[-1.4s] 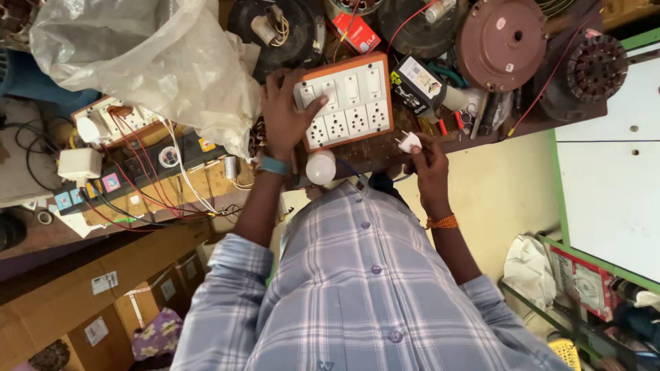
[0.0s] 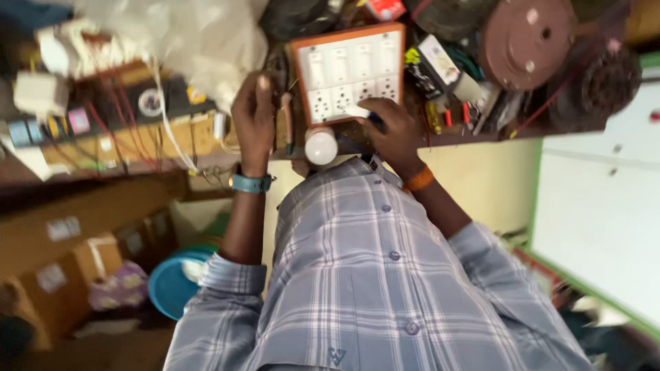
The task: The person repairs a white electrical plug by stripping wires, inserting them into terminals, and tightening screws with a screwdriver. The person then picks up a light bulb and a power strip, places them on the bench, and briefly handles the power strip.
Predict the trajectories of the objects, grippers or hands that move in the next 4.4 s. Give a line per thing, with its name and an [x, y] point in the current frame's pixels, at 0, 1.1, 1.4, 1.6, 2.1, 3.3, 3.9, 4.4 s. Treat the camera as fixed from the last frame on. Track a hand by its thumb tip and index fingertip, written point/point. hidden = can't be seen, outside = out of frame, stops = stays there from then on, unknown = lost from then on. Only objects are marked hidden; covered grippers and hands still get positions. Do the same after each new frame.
white electrical plug: [358, 111] [349, 90] [346, 103] [343, 104] hidden [370, 109] [379, 108] [386, 108]
left hand: [267, 79]/[274, 84] [343, 147]/[323, 117] [346, 146]/[325, 116] [344, 148]/[322, 120] [308, 115]/[304, 92] [352, 51]/[334, 12] [365, 45]/[334, 16] [360, 39]/[329, 10]
right hand: [361, 119]/[363, 104] [350, 100]/[344, 85] [356, 109]/[345, 94] [352, 108]/[340, 97] [356, 117]/[342, 106] [377, 116]/[375, 101] [363, 120]/[356, 107] [389, 116]/[387, 100]

